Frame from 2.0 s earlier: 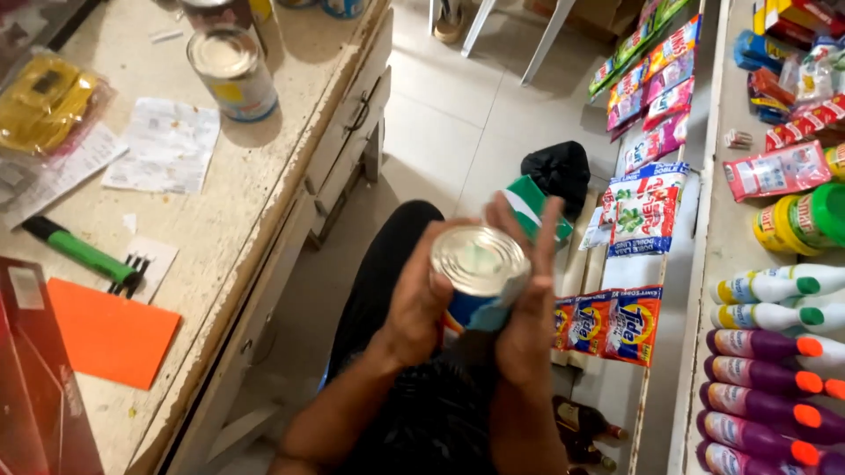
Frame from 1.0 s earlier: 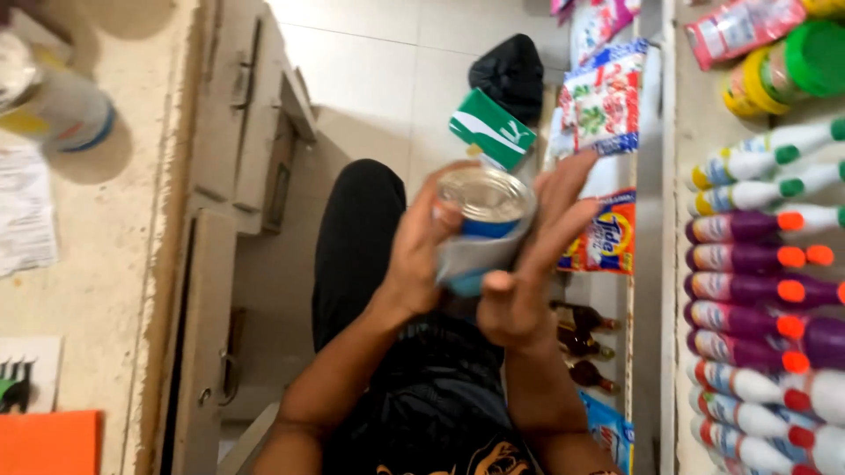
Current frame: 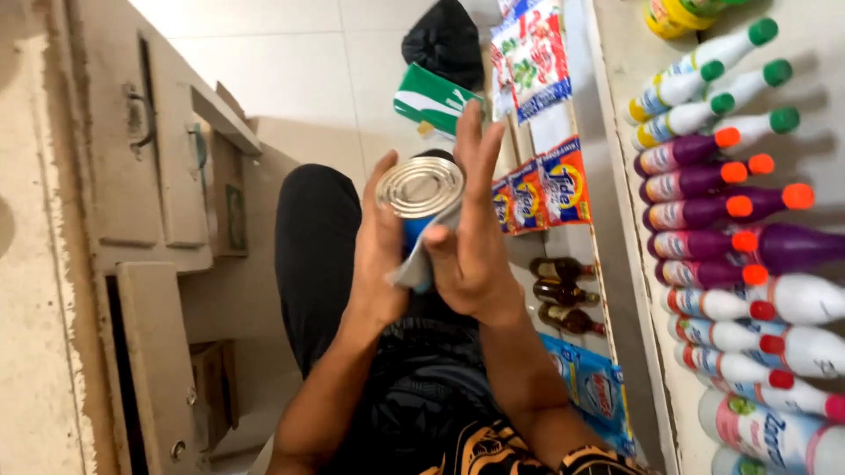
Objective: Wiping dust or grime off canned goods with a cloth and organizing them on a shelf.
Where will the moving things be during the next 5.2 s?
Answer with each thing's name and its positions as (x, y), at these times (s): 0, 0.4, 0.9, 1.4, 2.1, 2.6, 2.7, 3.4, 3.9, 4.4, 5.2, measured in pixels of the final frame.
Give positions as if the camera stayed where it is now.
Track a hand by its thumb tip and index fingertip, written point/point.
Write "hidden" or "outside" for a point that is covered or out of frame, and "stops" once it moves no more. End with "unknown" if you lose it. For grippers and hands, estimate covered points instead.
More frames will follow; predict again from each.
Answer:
blue Angel evaporated milk can: (421, 214) (428, 211) (369, 205) (365, 203) (357, 188) (368, 206) (368, 203) (360, 187) (348, 174) (354, 176) (338, 175)
grey and blue striped cloth: (420, 261) (449, 273) (389, 268) (371, 254) (379, 226) (393, 230) (384, 227) (379, 223) (368, 208) (376, 217) (363, 211)
left hand: (403, 214)/(397, 155) (394, 211)/(403, 138) (325, 192)/(341, 136) (322, 183)/(352, 147) (349, 188)/(338, 145) (357, 185)/(353, 159) (352, 182)/(354, 162) (359, 173)/(337, 139) (330, 161)/(326, 130) (339, 164)/(328, 130) (345, 173)/(310, 127)
right hand: (420, 231)/(495, 117) (468, 244)/(498, 140) (413, 221)/(421, 137) (401, 213)/(418, 135) (412, 159)/(406, 134) (408, 167)/(401, 162) (402, 174)/(377, 163) (384, 189)/(381, 144) (369, 166)/(357, 127) (371, 153)/(361, 115) (344, 200)/(354, 142)

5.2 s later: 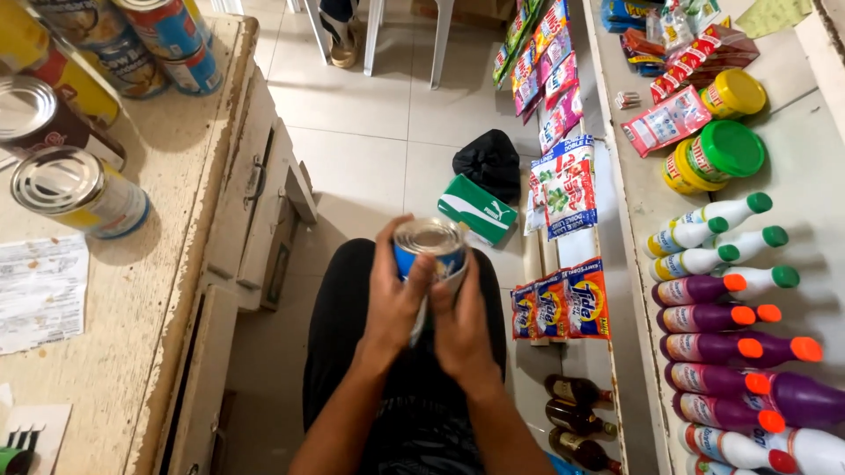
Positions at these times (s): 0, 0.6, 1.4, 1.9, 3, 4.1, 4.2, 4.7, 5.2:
blue Angel evaporated milk can: (430, 259) (440, 261) (436, 256) (433, 255) (428, 252) (426, 240) (431, 247) (433, 244) (423, 243)
grey and blue striped cloth: (441, 293) (438, 303) (440, 291) (435, 293) (429, 265) (416, 284) (434, 278) (434, 275) (424, 271)
left hand: (441, 259)/(418, 218) (443, 263)/(425, 211) (425, 246)/(428, 216) (424, 241)/(428, 217) (415, 233)/(428, 218) (419, 229)/(424, 204) (420, 231)/(427, 209) (422, 231)/(427, 206) (407, 224)/(421, 203)
right hand: (436, 279)/(447, 238) (447, 285)/(456, 239) (478, 245)/(461, 199) (470, 248)/(471, 200) (435, 256)/(472, 205) (436, 266)/(466, 215) (457, 256)/(457, 218) (461, 263)/(473, 216) (450, 259)/(464, 214)

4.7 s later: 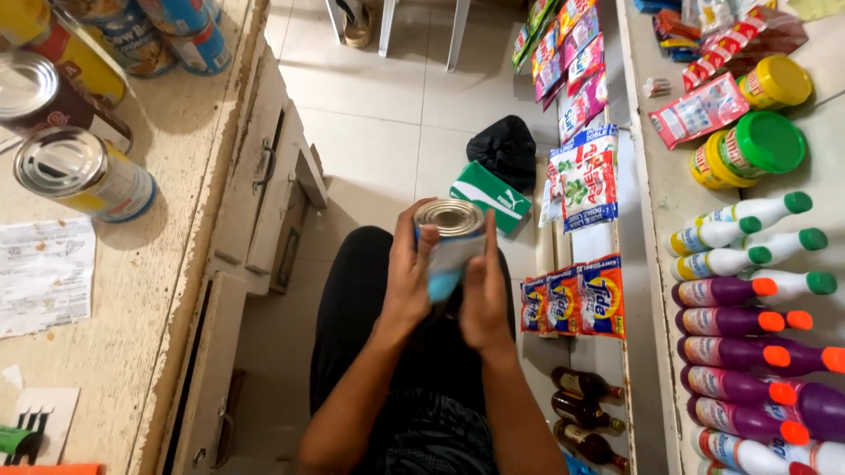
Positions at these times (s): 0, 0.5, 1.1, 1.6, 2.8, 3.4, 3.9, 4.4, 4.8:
blue Angel evaporated milk can: (448, 240) (436, 238) (451, 244) (451, 242) (454, 253) (453, 242) (465, 259) (467, 258) (450, 246)
grey and blue striped cloth: (448, 272) (438, 267) (457, 266) (456, 270) (468, 280) (467, 272) (480, 289) (475, 292) (465, 281)
left hand: (436, 226)/(441, 200) (421, 219)/(435, 197) (436, 225)/(446, 203) (439, 229)/(441, 203) (442, 232)/(446, 210) (448, 231)/(443, 203) (460, 242)/(461, 216) (459, 235)/(463, 213) (429, 223)/(446, 203)
right hand: (476, 260)/(488, 210) (465, 256)/(479, 209) (471, 252)/(490, 203) (454, 259)/(486, 207) (475, 259)/(492, 204) (477, 259)/(494, 209) (510, 245)/(511, 191) (523, 232)/(500, 185) (484, 248)/(483, 203)

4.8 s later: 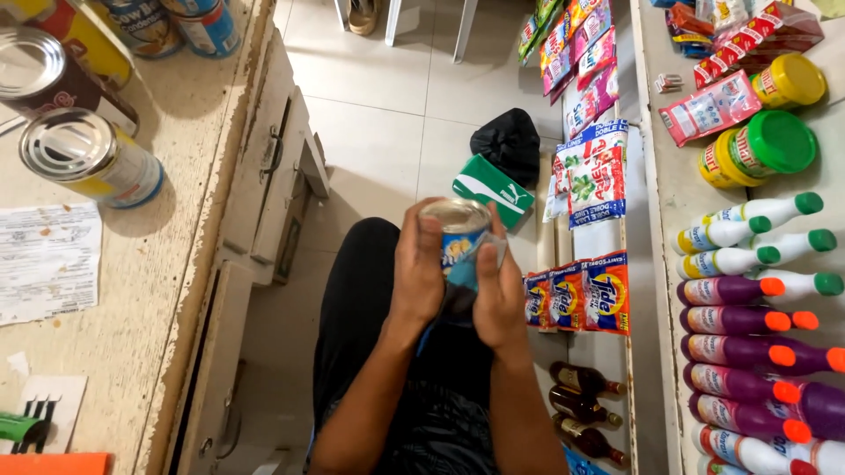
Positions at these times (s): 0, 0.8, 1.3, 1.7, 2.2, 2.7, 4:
blue Angel evaporated milk can: (456, 241) (456, 244) (453, 242) (462, 245) (460, 243) (468, 248) (437, 230)
grey and blue striped cloth: (469, 277) (464, 279) (469, 271) (466, 269) (464, 267) (468, 274) (445, 245)
left hand: (437, 216)/(453, 198) (471, 236)/(450, 210) (490, 246)/(449, 201) (449, 218)/(455, 203) (450, 223)/(454, 202) (457, 227)/(457, 205) (436, 211)/(430, 189)
right hand: (490, 244)/(490, 199) (480, 238)/(507, 183) (502, 232)/(496, 221) (497, 237)/(494, 202) (484, 242)/(490, 204) (496, 238)/(500, 199) (438, 256)/(459, 209)

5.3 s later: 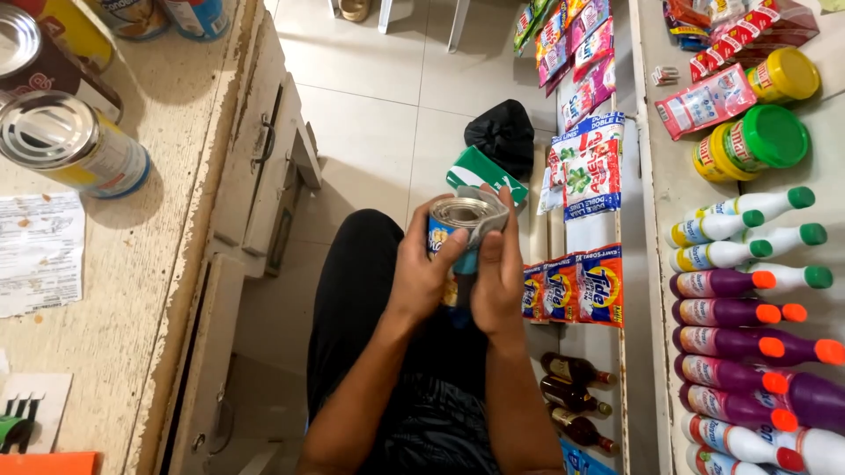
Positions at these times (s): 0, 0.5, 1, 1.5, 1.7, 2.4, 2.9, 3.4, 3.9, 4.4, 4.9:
blue Angel evaporated milk can: (457, 240) (456, 239) (451, 231) (461, 235) (461, 247) (453, 243) (449, 248) (446, 256) (443, 251) (441, 239) (447, 261)
grey and blue striped cloth: (475, 248) (463, 254) (456, 273) (455, 281) (475, 270) (454, 280) (462, 272) (460, 273) (455, 275) (450, 281) (460, 269)
left hand: (468, 235)/(455, 194) (450, 222)/(448, 188) (442, 202)/(450, 182) (468, 224)/(440, 191) (477, 236)/(451, 203) (458, 234)/(448, 204) (470, 250)/(450, 208) (459, 247)/(446, 205) (430, 228)/(442, 203) (440, 230)/(436, 211) (430, 236)/(438, 220)
right hand: (492, 233)/(503, 184) (479, 239)/(493, 189) (461, 263)/(479, 217) (473, 259)/(494, 213) (493, 242)/(503, 196) (474, 259)/(494, 212) (478, 253)/(494, 203) (485, 251)/(484, 203) (480, 253)/(477, 212) (458, 259)/(475, 216) (478, 250)/(486, 205)

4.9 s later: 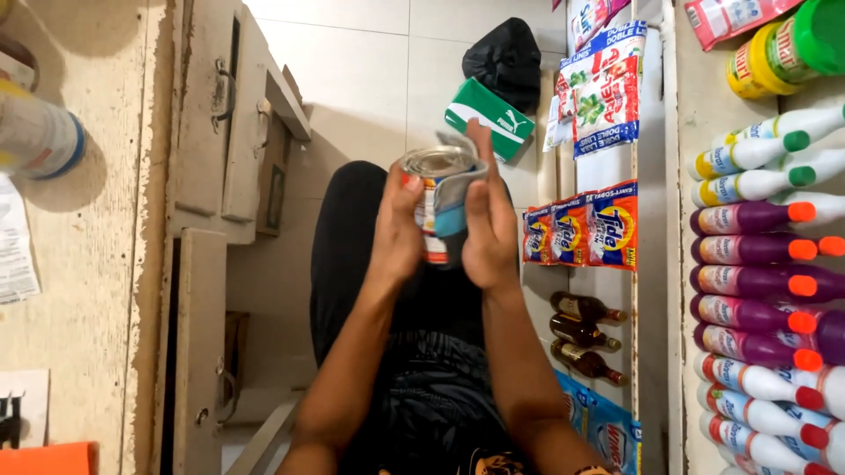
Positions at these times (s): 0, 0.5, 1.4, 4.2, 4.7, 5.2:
blue Angel evaporated milk can: (438, 201) (435, 178) (433, 166) outside outside outside
grey and blue striped cloth: (453, 208) (444, 207) (475, 187) hidden hidden hidden
left hand: (416, 174)/(424, 152) (419, 155)/(422, 142) (396, 123)/(418, 136) outside outside outside
right hand: (472, 185)/(477, 128) (457, 191)/(470, 137) (497, 178)/(479, 140) unknown

